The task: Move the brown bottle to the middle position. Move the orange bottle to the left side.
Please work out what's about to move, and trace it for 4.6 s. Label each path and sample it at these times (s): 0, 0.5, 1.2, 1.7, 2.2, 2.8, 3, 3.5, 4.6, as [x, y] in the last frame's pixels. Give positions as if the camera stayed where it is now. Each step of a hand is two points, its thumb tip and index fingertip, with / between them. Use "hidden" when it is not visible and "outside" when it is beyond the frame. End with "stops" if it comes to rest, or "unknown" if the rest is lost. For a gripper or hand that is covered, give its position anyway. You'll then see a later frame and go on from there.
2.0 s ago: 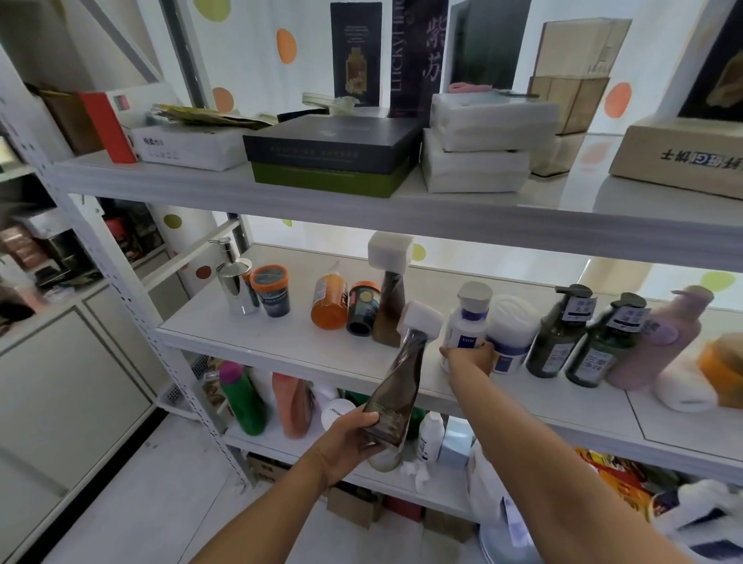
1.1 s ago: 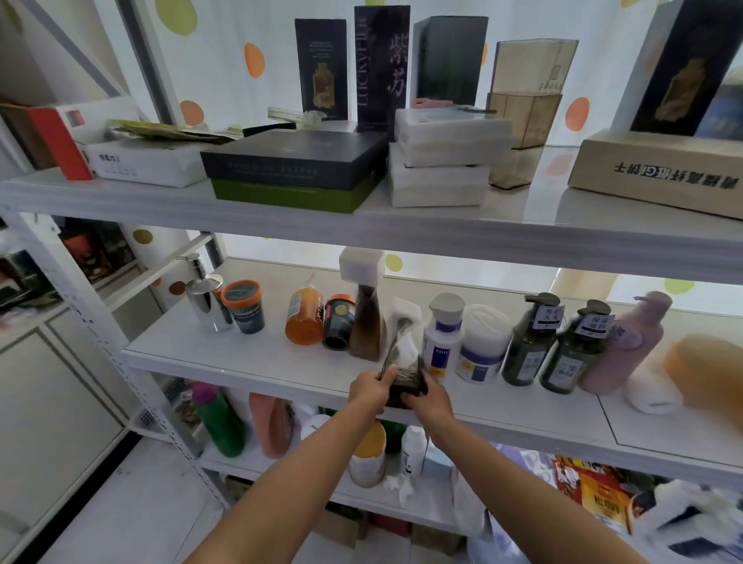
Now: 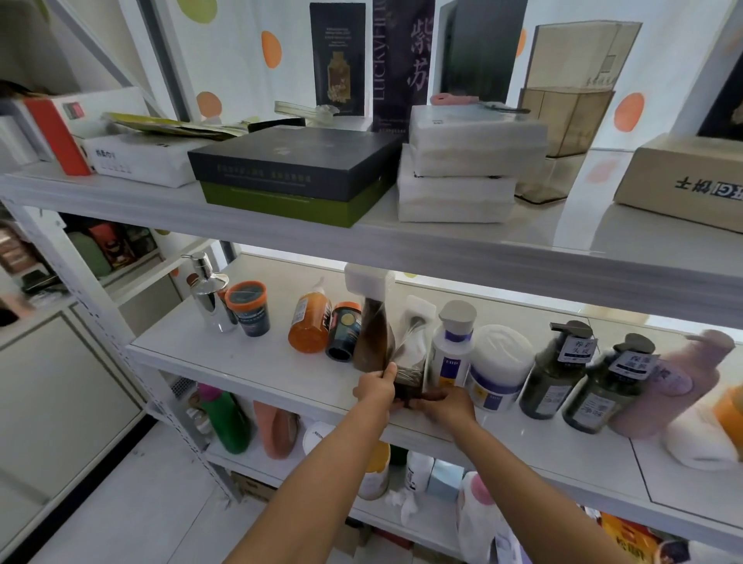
brown spray bottle with white trigger: [410, 358] [406, 360] [390, 366] stops
orange pump bottle: [310, 321] [310, 321] [298, 317] [290, 318] [278, 319] [263, 318] [265, 318] [257, 318] [257, 318]
dark jar with orange lid: [248, 308] [248, 308] [248, 308] [248, 308] [248, 308] [252, 302] [253, 301] [260, 281] [320, 281]
left hand: [392, 365]/[393, 377] [381, 386]/[374, 396] [274, 343]/[279, 348] [284, 311]/[283, 326] [275, 316]/[274, 330] [251, 323]/[243, 320] [249, 322]/[243, 315] [249, 299]/[242, 283] [292, 296]/[294, 259]
right hand: [409, 402]/[415, 399] [390, 403]/[393, 410] [297, 323]/[319, 318] [302, 311]/[316, 311] [274, 310]/[299, 316] [264, 313]/[279, 293] [254, 322]/[273, 298] [257, 301]/[279, 279] [294, 300]/[331, 287]

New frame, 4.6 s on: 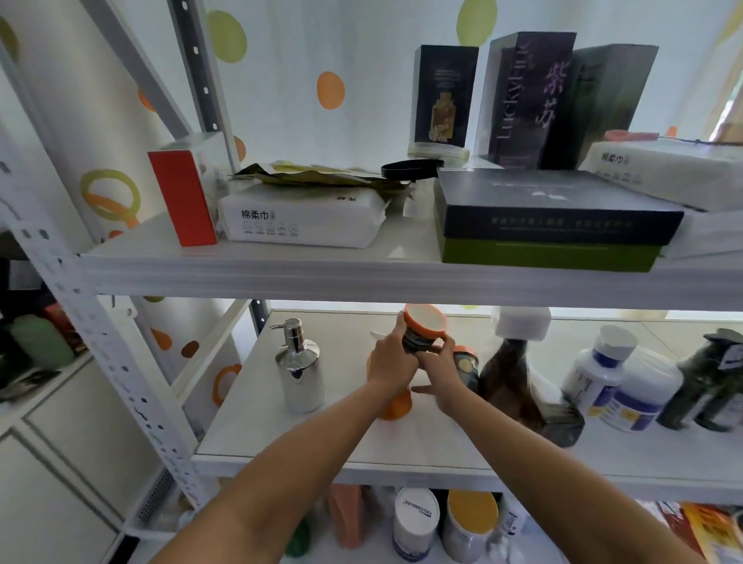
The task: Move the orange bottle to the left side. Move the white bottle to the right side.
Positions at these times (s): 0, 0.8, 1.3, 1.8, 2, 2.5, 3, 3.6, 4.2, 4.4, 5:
dark jar with orange lid: [423, 329] [423, 360] [417, 364] [410, 371] [410, 371] [410, 371] hidden hidden hidden hidden hidden
left hand: [413, 352]/[402, 310] [425, 387]/[403, 346] [419, 425]/[391, 364] [499, 504]/[473, 408] [639, 544]/[593, 425] outside outside outside outside outside outside
right hand: [410, 356]/[438, 333] [416, 387]/[434, 358] [420, 421]/[435, 373] [494, 514]/[495, 422] [628, 551]/[636, 441] outside outside outside outside outside outside

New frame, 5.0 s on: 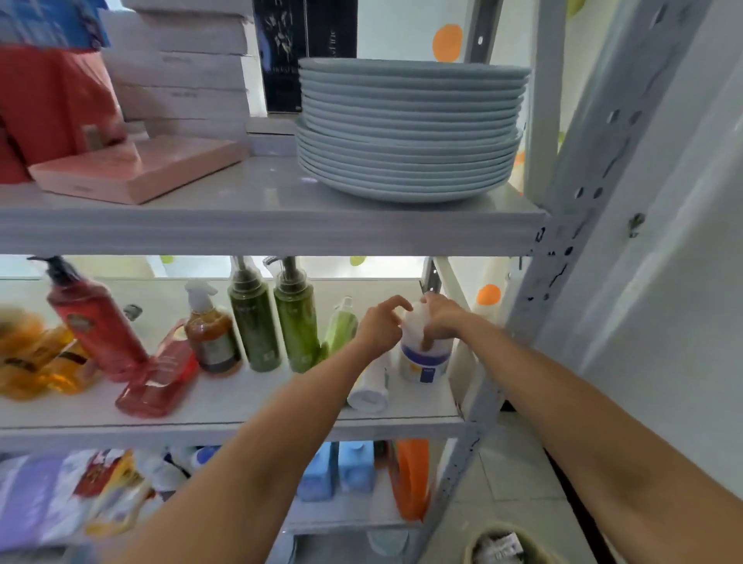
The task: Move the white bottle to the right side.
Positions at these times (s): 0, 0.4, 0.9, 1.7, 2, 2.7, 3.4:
white pump bottle with blue label: [371, 381] [371, 381] [371, 370] [381, 368] [382, 363] [378, 324] [380, 324]
left hand: [394, 326]/[408, 311] [406, 345]/[405, 316] [375, 345]/[365, 327] [401, 368]/[362, 339] [397, 376]/[359, 345] [396, 354]/[358, 317] [396, 353]/[367, 319]
right hand: [419, 349]/[423, 304] [406, 346]/[416, 304] [405, 341]/[421, 306] [387, 313]/[416, 295] [388, 312]/[411, 295] [368, 288]/[387, 266] [373, 309]/[379, 273]

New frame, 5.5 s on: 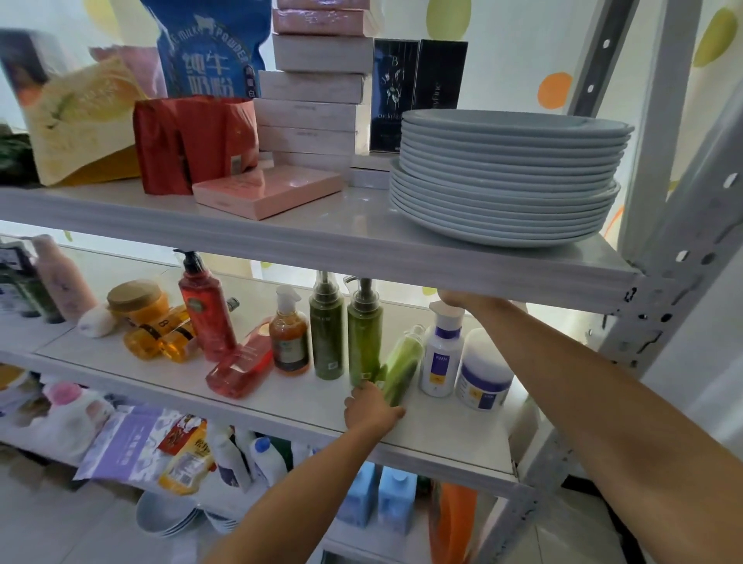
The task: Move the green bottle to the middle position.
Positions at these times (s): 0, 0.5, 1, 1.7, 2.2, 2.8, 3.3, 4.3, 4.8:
green pump bottle: [399, 369] [396, 360] [403, 352] [392, 358] [396, 352] [398, 351] [395, 354] [401, 346] [403, 344]
left hand: [404, 405]/[371, 386] [402, 392]/[381, 382] [404, 391]/[387, 381] [395, 401]/[370, 377] [402, 403]/[375, 370] [395, 402]/[384, 384] [395, 396]/[385, 385] [379, 383]/[372, 385] [367, 367]/[353, 362]

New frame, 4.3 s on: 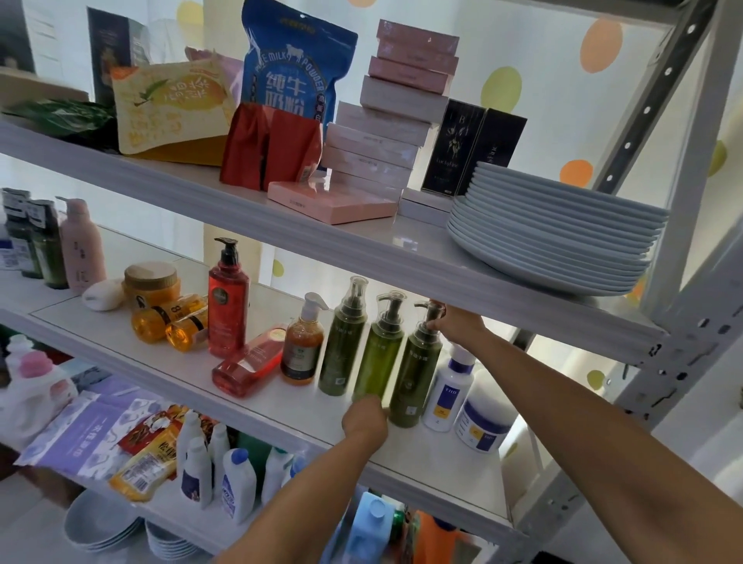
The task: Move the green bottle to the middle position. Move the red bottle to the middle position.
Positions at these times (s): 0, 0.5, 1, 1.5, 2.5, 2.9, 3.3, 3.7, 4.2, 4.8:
light green pump bottle: [380, 355] [380, 354] [380, 354] [378, 360] [374, 341] stops
red pump bottle: [251, 362] [251, 362] [251, 362] [251, 362] [251, 362] [253, 359] [253, 358] [259, 345] [266, 339] [269, 335]
left hand: [385, 406]/[376, 408] [376, 388]/[361, 382] [377, 391]/[362, 381] [353, 385]/[342, 382] [248, 364]/[245, 344] [260, 370]/[242, 371] [244, 370]/[238, 366] [241, 368]/[242, 357] [243, 365]/[246, 352] [245, 361]/[245, 347]
right hand: [423, 323]/[433, 312] [427, 326]/[437, 317] [386, 306]/[391, 297] [376, 305]/[388, 289] [254, 312]/[265, 287] [250, 333]/[265, 310] [251, 337]/[269, 314] [255, 316]/[275, 296] [272, 297]/[287, 269] [269, 275]/[281, 267]

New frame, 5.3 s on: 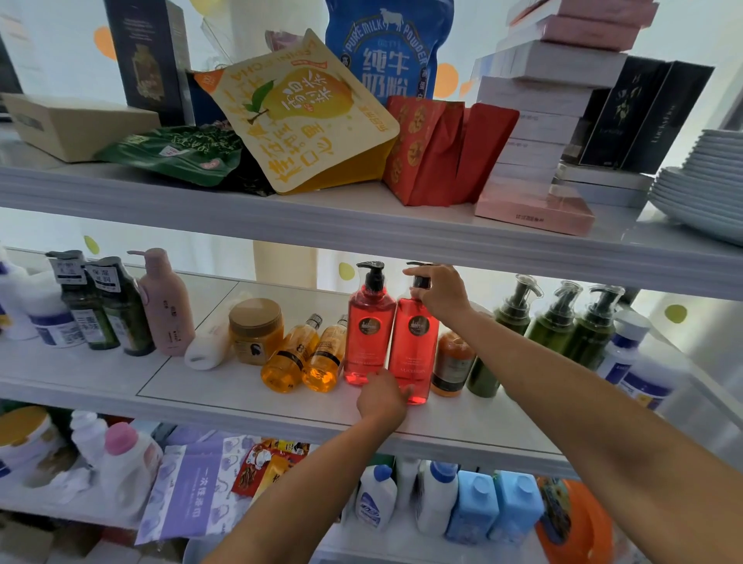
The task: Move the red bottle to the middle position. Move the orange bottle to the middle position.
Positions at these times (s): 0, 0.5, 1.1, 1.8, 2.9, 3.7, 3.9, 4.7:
left hand: [407, 385]/[386, 377] [401, 389]/[399, 392] [408, 405]/[401, 390] [391, 438]/[373, 387] [286, 378]/[298, 351] [303, 365]/[313, 338] stops
right hand: [415, 292]/[406, 270] [415, 291]/[406, 270] [408, 313]/[405, 286] [407, 380]/[420, 314] [286, 388]/[328, 363] [315, 362]/[336, 375] [312, 352]/[336, 371] [309, 353]/[352, 379]

